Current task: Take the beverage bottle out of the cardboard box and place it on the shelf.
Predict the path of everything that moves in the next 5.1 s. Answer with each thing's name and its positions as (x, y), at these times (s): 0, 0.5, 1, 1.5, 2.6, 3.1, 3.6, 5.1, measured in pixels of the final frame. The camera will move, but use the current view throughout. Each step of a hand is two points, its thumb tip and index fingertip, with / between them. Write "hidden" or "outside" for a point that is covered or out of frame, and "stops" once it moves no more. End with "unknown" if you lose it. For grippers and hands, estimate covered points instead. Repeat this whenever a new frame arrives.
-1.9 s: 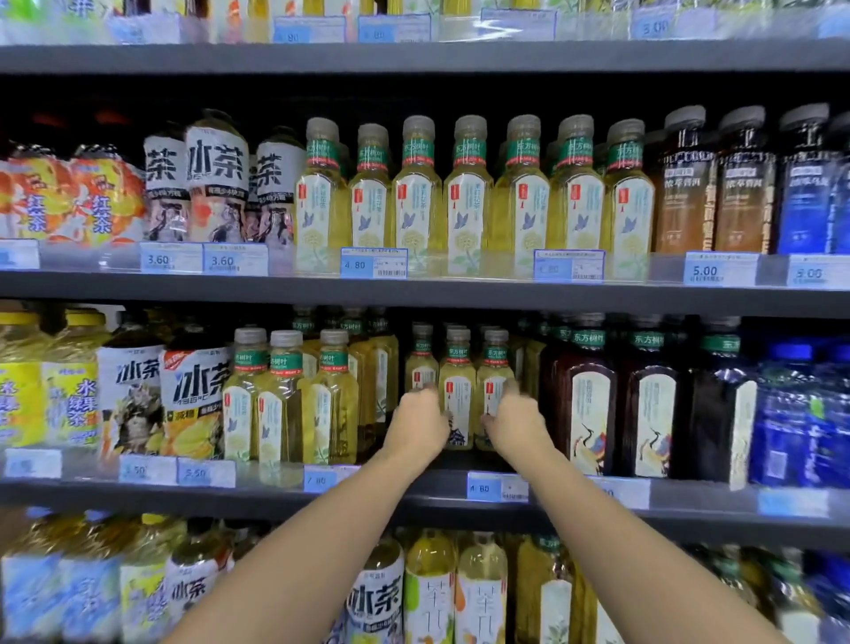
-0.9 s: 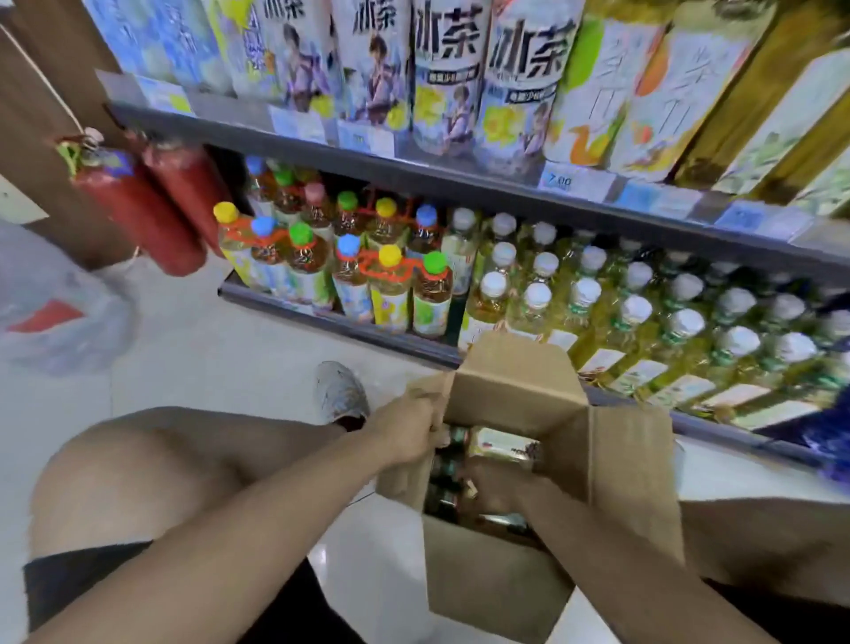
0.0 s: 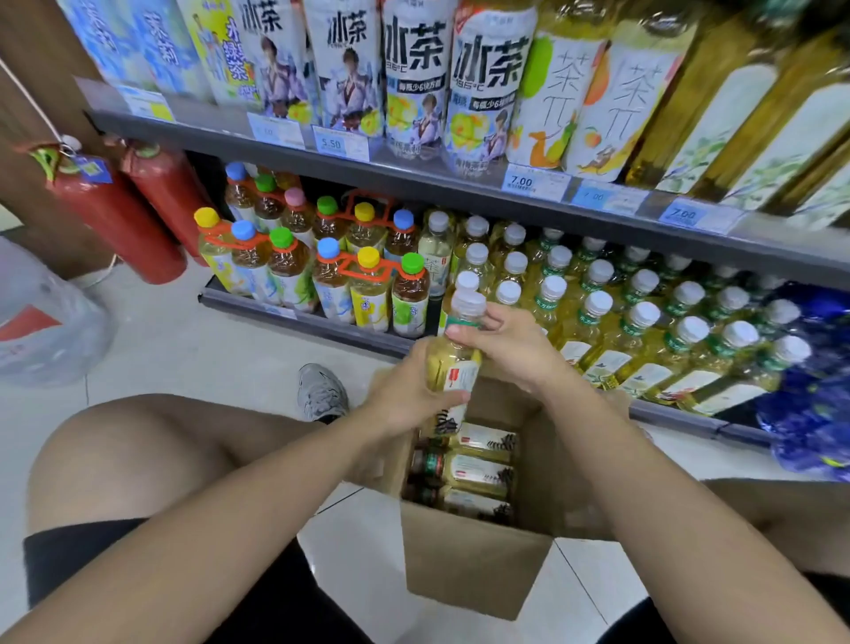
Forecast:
yellow tea bottle with white cap: (454, 369) (415, 326) (425, 320) (458, 321) outside outside outside hidden
yellow tea bottle with white cap: (478, 440) (474, 435) (476, 449) (470, 419) outside outside outside hidden
left hand: (471, 400)/(446, 349) (434, 347)/(405, 317) (441, 342)/(415, 312) (475, 351)/(449, 304) outside outside outside (432, 412)/(414, 395)
right hand: (450, 337)/(451, 316) (456, 428)/(457, 439) (439, 435)/(436, 430) (464, 407)/(467, 384) unknown

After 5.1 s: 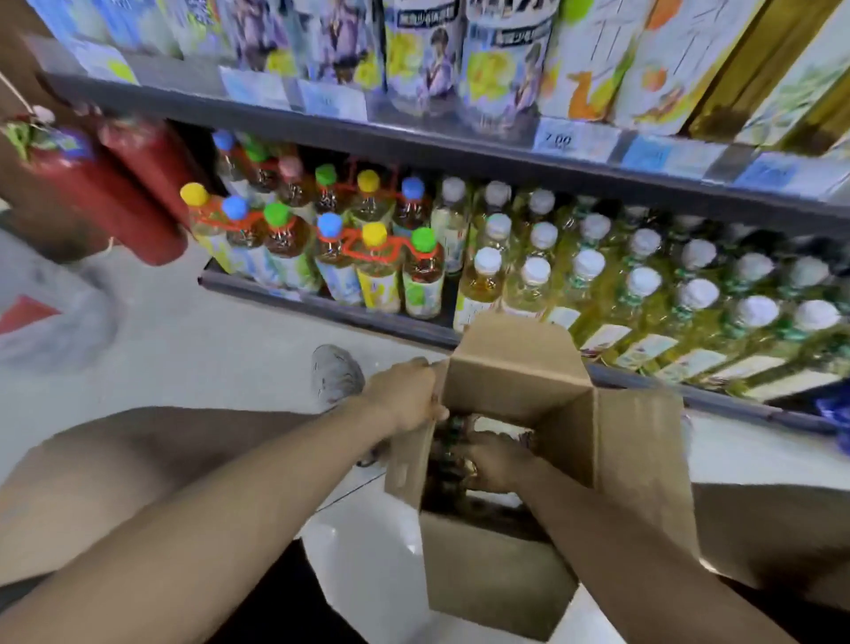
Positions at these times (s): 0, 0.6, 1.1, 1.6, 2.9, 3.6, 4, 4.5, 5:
yellow tea bottle with white cap: hidden (490, 465) (468, 447) (533, 390) hidden hidden hidden outside hidden
yellow tea bottle with white cap: (491, 432) (495, 431) (500, 433) (586, 384) hidden outside outside outside hidden
left hand: (450, 413)/(429, 392) (448, 407)/(437, 387) (448, 411)/(436, 392) (548, 407)/(531, 341) unknown
right hand: (467, 474)/(465, 460) (455, 484)/(450, 468) (461, 435)/(477, 410) (520, 371)/(523, 358) unknown

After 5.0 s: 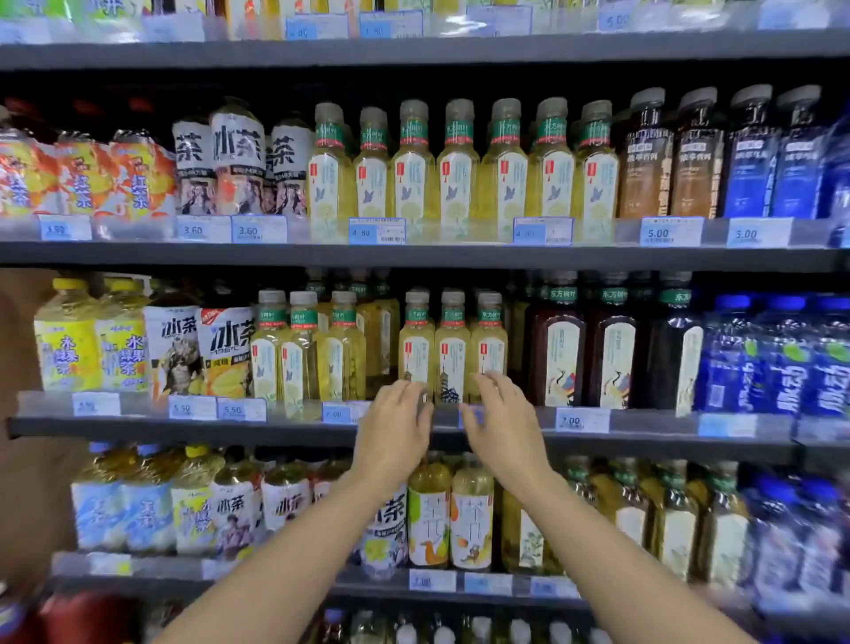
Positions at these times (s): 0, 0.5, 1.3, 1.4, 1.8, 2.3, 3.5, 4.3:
yellow tea bottle with white cap: outside outside outside outside outside outside (432, 342) (453, 360)
yellow tea bottle with white cap: outside outside outside outside outside outside (485, 347) (492, 362)
left hand: (431, 403)/(427, 386) outside outside outside outside outside (450, 359)/(436, 318) (460, 362)/(438, 326)
right hand: (461, 406)/(473, 375) outside outside outside outside outside (492, 336)/(466, 313) (480, 387)/(509, 330)

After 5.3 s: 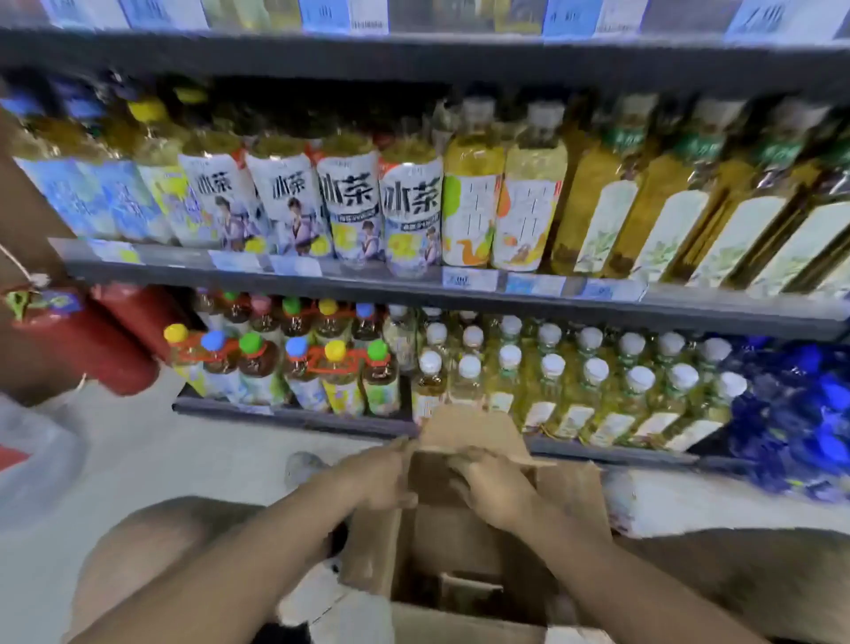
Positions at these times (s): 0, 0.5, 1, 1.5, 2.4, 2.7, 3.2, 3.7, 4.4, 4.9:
yellow tea bottle with white cap: (465, 592) (457, 566) (448, 536) (437, 501) outside outside outside outside outside outside
left hand: (416, 499)/(422, 450) (397, 539)/(403, 464) (400, 538)/(408, 469) (414, 542)/(418, 464) outside outside outside outside outside outside

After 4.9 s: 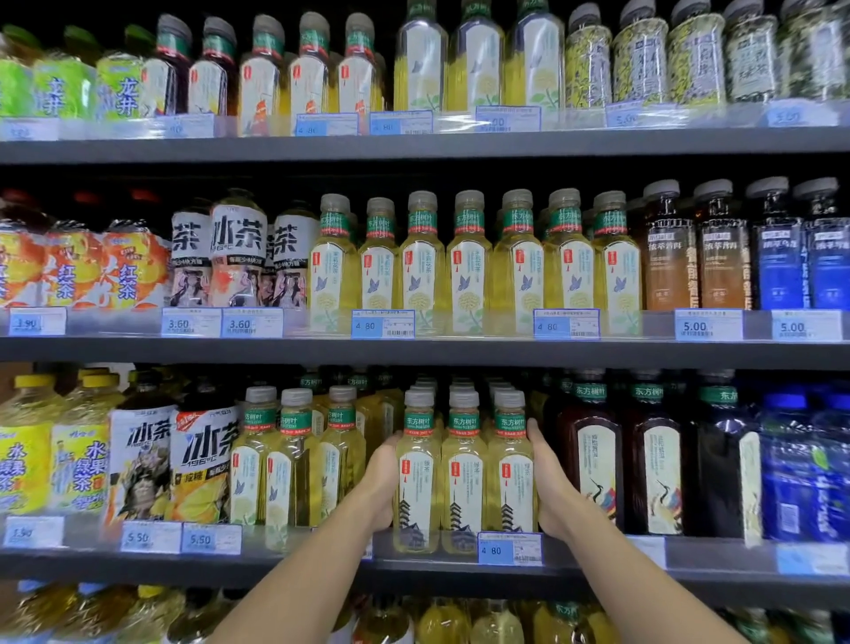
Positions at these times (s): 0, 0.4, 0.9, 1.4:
left hand: (407, 437)/(430, 461) (409, 437)/(433, 459) (443, 475)/(385, 435) (455, 498)/(385, 438)
right hand: (529, 421)/(489, 449) (525, 421)/(487, 448) (486, 478)/(543, 437) (470, 499)/(535, 445)

